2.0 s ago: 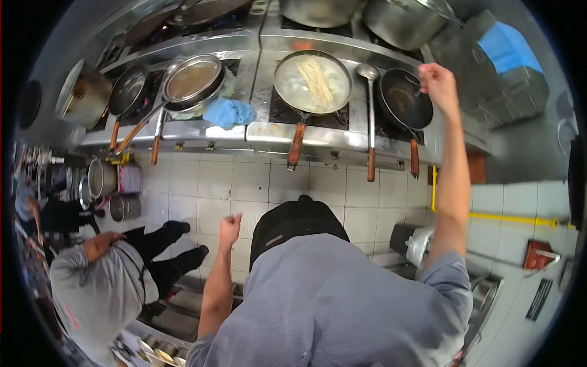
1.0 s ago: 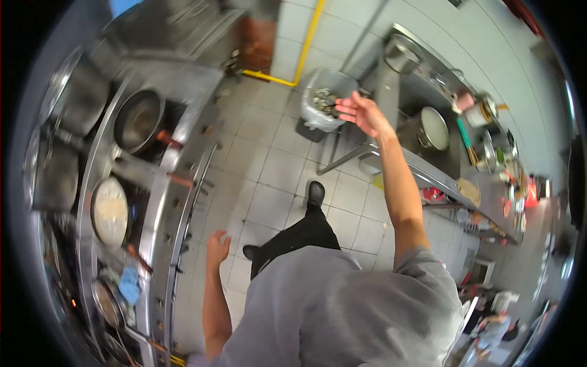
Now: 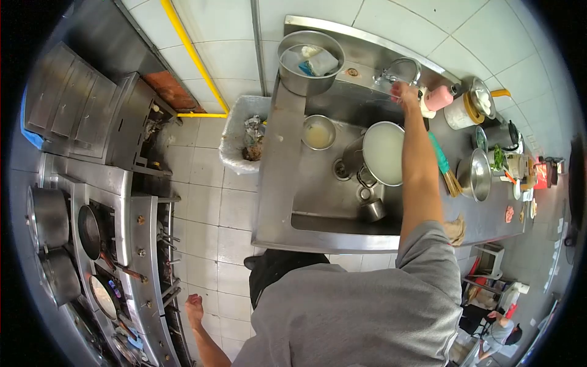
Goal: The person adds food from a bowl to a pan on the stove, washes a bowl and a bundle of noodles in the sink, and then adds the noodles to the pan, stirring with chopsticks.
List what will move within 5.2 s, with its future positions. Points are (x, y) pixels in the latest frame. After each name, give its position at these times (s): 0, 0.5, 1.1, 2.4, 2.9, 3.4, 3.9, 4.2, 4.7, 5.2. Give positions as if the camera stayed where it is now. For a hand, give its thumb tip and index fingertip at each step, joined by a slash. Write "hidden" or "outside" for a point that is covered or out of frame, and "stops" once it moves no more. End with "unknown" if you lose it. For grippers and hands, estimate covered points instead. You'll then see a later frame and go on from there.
left hand: (199, 297)/(197, 296) (219, 302)/(216, 301) (232, 305)/(236, 310) (200, 316)/(192, 320) (283, 364)/(287, 362) outside outside outside outside outside
right hand: (396, 81)/(395, 85) (386, 87)/(396, 87) (275, 131)/(298, 140) (182, 262)/(173, 260) (193, 278)/(193, 276) (217, 306)/(219, 301) (222, 305)/(226, 304) (211, 320)/(212, 320) (202, 327)/(202, 327) outside

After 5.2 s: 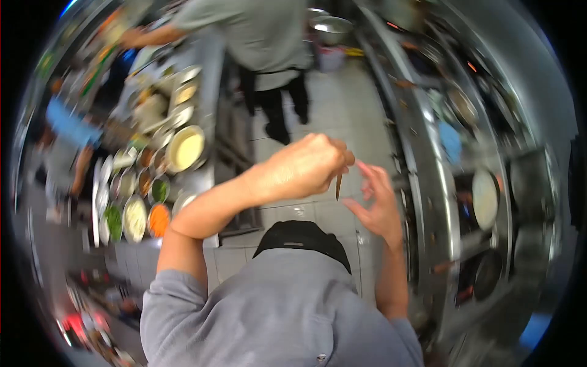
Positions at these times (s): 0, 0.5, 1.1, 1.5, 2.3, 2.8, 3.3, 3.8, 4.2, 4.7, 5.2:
pair of long wooden chopsticks: (340, 178) (478, 228) (500, 224) (500, 211) (510, 222) (512, 212) (506, 196) (505, 193) (507, 219) (499, 215) (495, 226)
left hand: (339, 171)/(346, 165) (457, 222)/(479, 212) (368, 152)/(371, 149) (356, 152)/(355, 149) (371, 174)/(368, 173) (364, 162)/(361, 162) (357, 163)/(354, 164) (363, 159)/(361, 160) (353, 162)/(351, 163) (361, 161)/(360, 162) (355, 158)/(354, 160)
right hand: (350, 199)/(359, 172) (478, 228)/(476, 225) (505, 229)/(504, 230) (501, 211)/(500, 213) (510, 224)/(508, 222) (512, 211)/(510, 211) (507, 198)/(505, 197) (506, 195)/(503, 194) (507, 219)/(506, 219) (500, 216)/(497, 216) (497, 229)/(496, 228)

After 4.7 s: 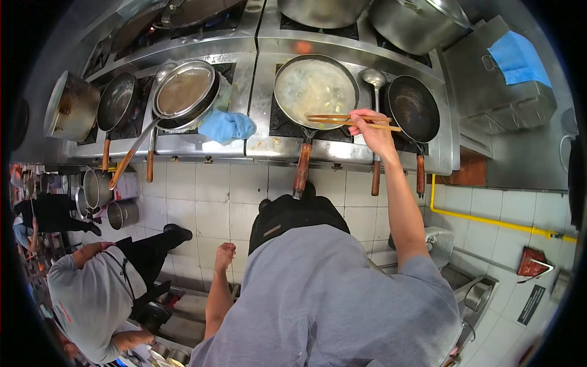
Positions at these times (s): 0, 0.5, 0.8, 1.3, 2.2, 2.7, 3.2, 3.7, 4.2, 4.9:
pair of long wooden chopsticks: (353, 121) (365, 122) (346, 122) (375, 91) (366, 114) (359, 125) (374, 114) (358, 94) (362, 97) (376, 106)
bundle of pale noodles: (324, 98) (315, 99) (311, 103) (320, 75) (314, 98) (306, 105) (319, 108) (331, 101) (318, 104) (319, 102)
left hand: (233, 246)/(235, 246) (230, 251)/(231, 251) (230, 250)/(231, 250) (230, 250)/(232, 249) (226, 238)/(227, 236) (224, 253)/(226, 254) (224, 252)/(225, 251) (257, 263)/(257, 263) (274, 281)/(274, 281) (251, 268)/(251, 267)
right hand: (356, 114)/(352, 115) (370, 118)/(367, 115) (359, 120)/(353, 118) (397, 105)/(389, 100) (367, 109)/(364, 108) (364, 118)/(361, 117) (376, 109)/(375, 109) (350, 90)/(348, 91) (356, 92)/(352, 89) (373, 99)/(369, 96)

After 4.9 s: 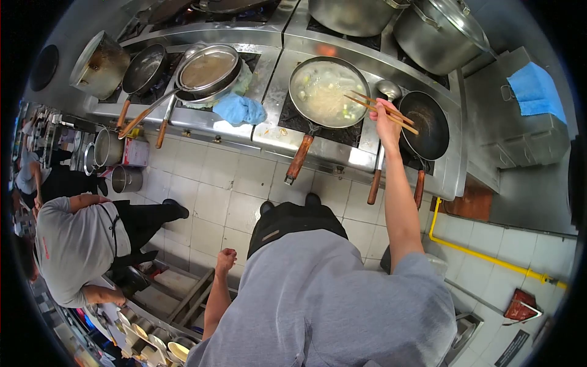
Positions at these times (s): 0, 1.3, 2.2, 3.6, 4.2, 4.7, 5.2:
pair of long wooden chopsticks: (382, 111) (404, 115) (365, 92) (366, 99) (377, 100) (368, 105) (356, 106)
bundle of pale noodles: (327, 97) (320, 97) (318, 82) (321, 87) (317, 90) (318, 92) (324, 97)
right hand: (379, 103)/(376, 101) (405, 105)/(399, 99) (375, 92)/(370, 90) (374, 94)/(368, 94) (377, 90)/(373, 91) (359, 100)/(358, 102) (354, 97)/(350, 97)

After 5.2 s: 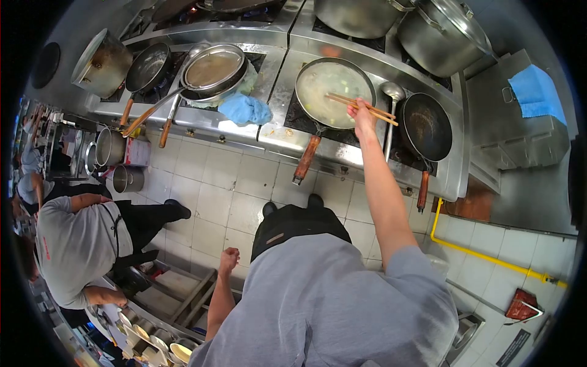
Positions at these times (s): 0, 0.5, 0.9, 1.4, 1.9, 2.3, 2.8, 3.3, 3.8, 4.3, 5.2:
pair of long wooden chopsticks: (362, 107) (375, 95) (404, 108) (373, 107) (359, 96) (400, 93) (392, 121) (356, 106) (393, 82) (413, 97) (401, 123)
bundle of pale noodles: (330, 98) (329, 76) (329, 92) (333, 95) (316, 86) (334, 89) (330, 96) (323, 94) (336, 68) (364, 63) (372, 100)
left hand: (237, 251)/(238, 251) (240, 261)/(241, 261) (236, 249)/(238, 249) (237, 249)/(238, 249) (239, 263)/(240, 263) (238, 254)/(239, 254) (238, 249)/(239, 249) (237, 251)/(238, 250) (239, 258)/(241, 257) (257, 180)/(253, 175) (367, 80)/(365, 77)
right hand: (360, 98)/(356, 99) (383, 93)/(378, 91) (415, 106)/(408, 101) (370, 100)/(367, 97) (367, 93)/(362, 93) (411, 91)/(404, 87) (395, 112)/(389, 112) (354, 97)/(351, 97) (402, 78)/(394, 74) (426, 96)/(415, 89) (412, 121)/(403, 114)

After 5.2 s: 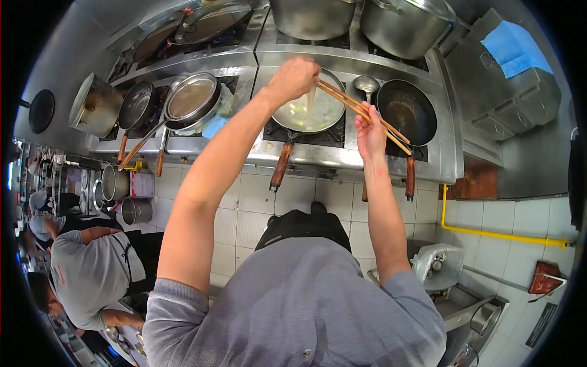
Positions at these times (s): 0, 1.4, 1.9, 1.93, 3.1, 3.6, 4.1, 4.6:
pair of long wooden chopsticks: (363, 112) (343, 112) (366, 166) (369, 167) (386, 180) (392, 201) (359, 129) (317, 90)
bundle of pale noodles: (310, 95) (300, 98) (313, 105) (313, 105) (313, 105) (313, 105) (313, 105) (290, 97)
single noodle strand: hidden (301, 52) (424, 147) (435, 160) hidden hidden hidden hidden
left hand: (316, 79)/(314, 76) (286, 46)/(295, 36) (421, 132)/(423, 131) (436, 148)/(437, 146) (484, 117)/(498, 150) (512, 176)/(496, 172) (266, 157)/(267, 154) (220, 207)/(220, 204)
right hand: (374, 108)/(364, 103) (335, 103)/(333, 101) (364, 155)/(360, 152) (367, 158)/(363, 154) (381, 167)/(374, 167) (388, 186)/(383, 181) (355, 121)/(352, 118) (312, 82)/(309, 83)

